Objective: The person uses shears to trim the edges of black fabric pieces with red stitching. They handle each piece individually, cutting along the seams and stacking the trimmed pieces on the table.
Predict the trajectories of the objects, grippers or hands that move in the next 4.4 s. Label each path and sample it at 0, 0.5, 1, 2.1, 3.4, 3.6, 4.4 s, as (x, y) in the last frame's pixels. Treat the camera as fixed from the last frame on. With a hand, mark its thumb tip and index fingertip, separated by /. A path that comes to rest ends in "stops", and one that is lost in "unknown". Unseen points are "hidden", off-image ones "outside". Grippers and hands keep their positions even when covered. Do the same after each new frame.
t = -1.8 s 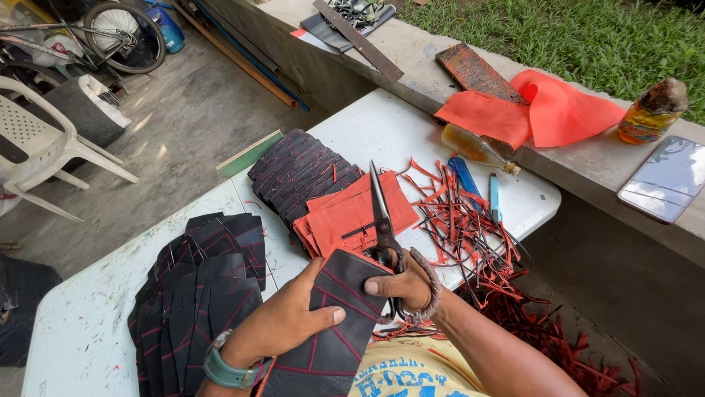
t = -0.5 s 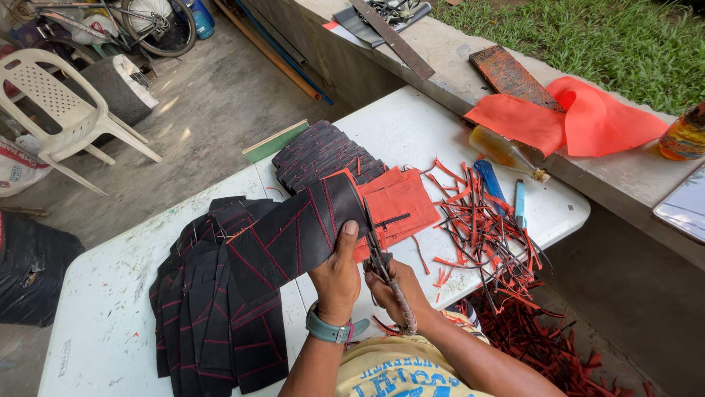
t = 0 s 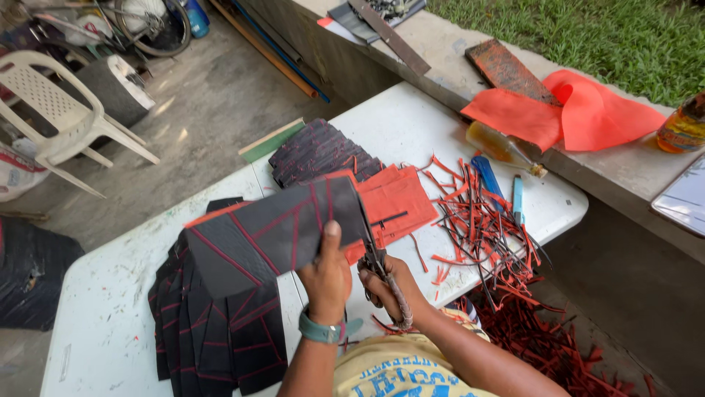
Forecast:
large black shears: (373, 254) (380, 248) (392, 249) (377, 267) (385, 257) (381, 251) (386, 243)
black red-stitched fabric piece with orange lining: (278, 234) (292, 252) (263, 212) (279, 210) (334, 244) (334, 246) (352, 271)
left hand: (332, 227)/(322, 210) (344, 246)/(335, 225) (311, 235)/(309, 219) (314, 245)/(314, 227) (342, 259)/(328, 227) (344, 261)/(332, 230) (350, 265)/(331, 226)
right hand: (363, 271)/(366, 276) (367, 266)/(369, 267) (381, 272)/(384, 280) (380, 299)/(377, 296) (370, 282)/(356, 255) (369, 276)/(357, 258) (366, 270)/(360, 253)

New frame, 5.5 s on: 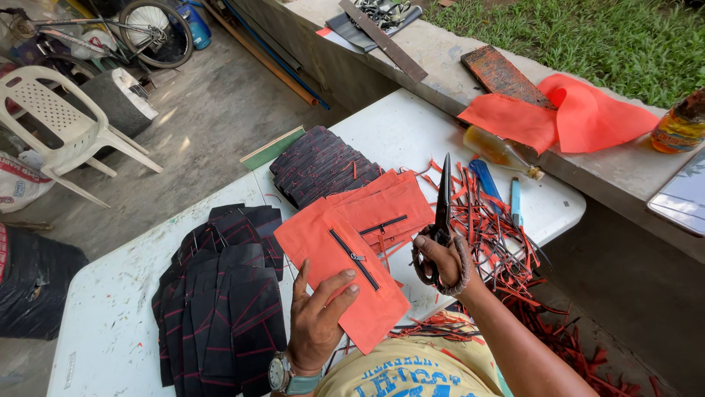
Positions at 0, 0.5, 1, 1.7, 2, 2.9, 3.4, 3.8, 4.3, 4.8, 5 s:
large black shears: (442, 226) (422, 238) (433, 234) (450, 231) (457, 235) (491, 259) (488, 263) (482, 267) (476, 265) stops
black red-stitched fabric piece with orange lining: (342, 272) (349, 286) (245, 360) (236, 358) (211, 328) stops
black red-stitched fabric piece with orange lining: (386, 213) (386, 213) (386, 213) (386, 213) (386, 213) (410, 247) (401, 251) stops
left hand: (349, 297)/(353, 284) (345, 282)/(331, 251) (250, 321)/(267, 293) (216, 352)/(188, 336) (261, 341)/(243, 314) (407, 270)/(407, 255) (401, 257)/(401, 255) (405, 260)/(404, 252) (394, 258)/(396, 252) (398, 262)/(406, 253) (400, 264)/(399, 262)
right hand: (419, 238)/(422, 251) (405, 278)/(410, 269) (411, 265)/(421, 261) (422, 255)/(430, 259) (434, 257)/(449, 261) (506, 275)/(528, 269) (501, 279)/(522, 267) (502, 276)/(518, 267) (494, 272)/(515, 263) (491, 276)/(506, 259) (492, 277)/(505, 259)

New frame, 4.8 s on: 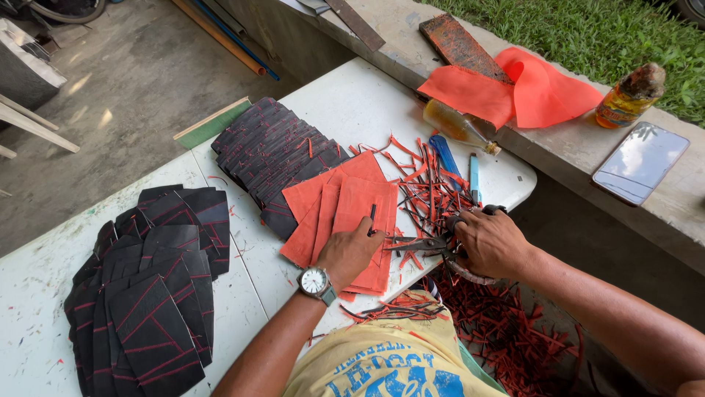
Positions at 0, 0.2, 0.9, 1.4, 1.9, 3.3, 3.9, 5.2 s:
large black shears: (436, 244) (436, 243) (434, 242) (428, 239) (421, 239) (426, 245) (434, 226) (415, 209)
black red-stitched fabric piece with orange lining: (363, 234) (364, 233) (363, 234) (360, 234) (359, 236) (361, 233) (336, 217) (366, 257)
left hand: (364, 244)/(372, 234) (365, 245)/(365, 243) (367, 247)/(366, 247) (354, 245)/(354, 243) (351, 247)/(350, 246) (371, 262)/(365, 259) (321, 243)/(321, 237) (288, 305)/(342, 286)
right hand: (455, 253)/(469, 237) (456, 254)/(468, 236) (455, 246)/(467, 233) (447, 244)/(458, 232) (440, 235)/(450, 227) (446, 233)/(444, 229) (418, 257)/(422, 240) (398, 266)/(380, 230)

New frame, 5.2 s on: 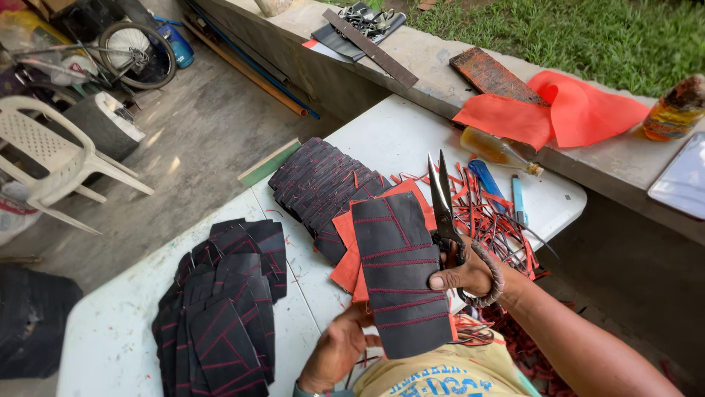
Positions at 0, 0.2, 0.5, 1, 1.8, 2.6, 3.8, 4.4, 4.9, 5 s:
large black shears: (446, 229) (437, 233) (426, 237) (422, 235) (406, 254) (379, 259) (376, 261) (384, 260) (394, 254) (396, 254)
black red-stitched fabric piece with orange lining: (401, 276) (392, 274) (382, 272) (375, 276) (294, 243) (293, 237) (287, 246) (300, 258) (314, 262) (315, 259)
left hand: (329, 322)/(380, 306) (329, 298)/(380, 285) (385, 317)/(400, 280) (391, 322)/(395, 295) (328, 248)/(319, 225) (330, 234)/(311, 213) (337, 233)/(325, 216) (345, 250)/(331, 231) (357, 258)/(350, 239) (358, 258)/(349, 238)
right hand: (432, 284)/(413, 250) (421, 283)/(401, 247) (408, 284)/(395, 250) (402, 281)/(401, 249) (391, 274)/(397, 275) (371, 280)/(366, 266) (370, 276)/(377, 284) (375, 273)/(375, 271) (386, 270)/(380, 271) (386, 270)/(387, 278)

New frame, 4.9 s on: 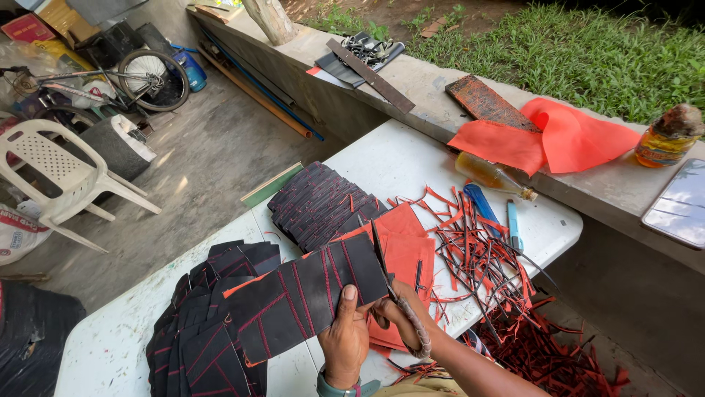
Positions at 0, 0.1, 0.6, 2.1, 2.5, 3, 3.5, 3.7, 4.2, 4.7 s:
large black shears: (389, 286) (390, 285) (393, 299) (392, 304) (397, 307) (398, 306) (401, 307) (398, 302) (403, 306) (397, 291)
black red-stitched fabric piece with orange lining: (306, 296) (307, 293) (284, 241) (300, 240) (319, 259) (334, 275) (337, 281) (342, 290) (349, 297) (358, 304)
left hand: (349, 291)/(343, 271) (350, 291)/(341, 271) (312, 272)/(309, 247) (320, 267)/(318, 245) (336, 283)/(339, 269) (352, 301)/(354, 282) (334, 282)/(329, 254) (340, 286)/(334, 259) (348, 293)/(344, 269) (354, 299)/(350, 274)
right hand: (380, 302)/(375, 303) (380, 302)/(381, 310) (394, 330)/(388, 317) (394, 328)/(395, 330) (394, 325)/(394, 327) (381, 323)/(381, 312) (385, 328)/(381, 324) (383, 321)/(374, 308) (381, 328)/(377, 318) (382, 314)/(372, 298)

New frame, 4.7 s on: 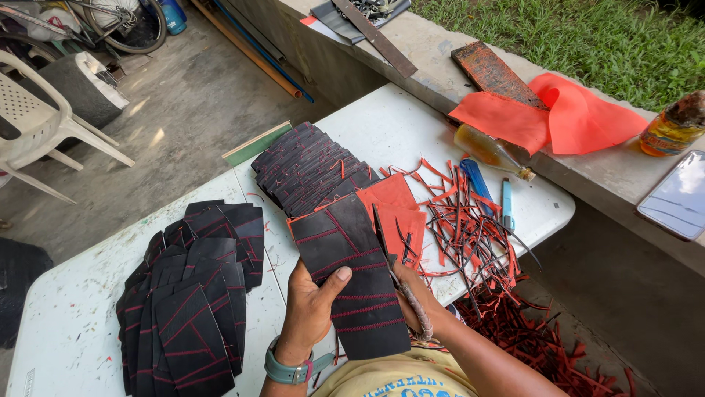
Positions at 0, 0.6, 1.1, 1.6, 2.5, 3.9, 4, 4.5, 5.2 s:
large black shears: (390, 262) (394, 259) (421, 223) (406, 222) (364, 268) (381, 267) (381, 266) (381, 264) (372, 287)
black red-stitched fabric piece with orange lining: (350, 275) (363, 300) (350, 293) (302, 246) (274, 252) (294, 263) (298, 266) (301, 265) (262, 219)
left hand: (347, 269)/(343, 243) (360, 291)/(360, 266) (349, 292)/(351, 264) (348, 255)/(345, 232) (327, 235)/(314, 216) (339, 256)/(333, 237) (342, 262)/(340, 245) (343, 262)/(338, 243) (294, 254)/(288, 227)
right hand: (374, 285)/(363, 269) (376, 284)/(371, 271) (406, 254)/(404, 252) (366, 257)/(376, 233) (360, 296)/(360, 286) (367, 281)/(368, 282) (368, 279)/(367, 278) (368, 278)/(370, 288) (380, 321)/(368, 301)

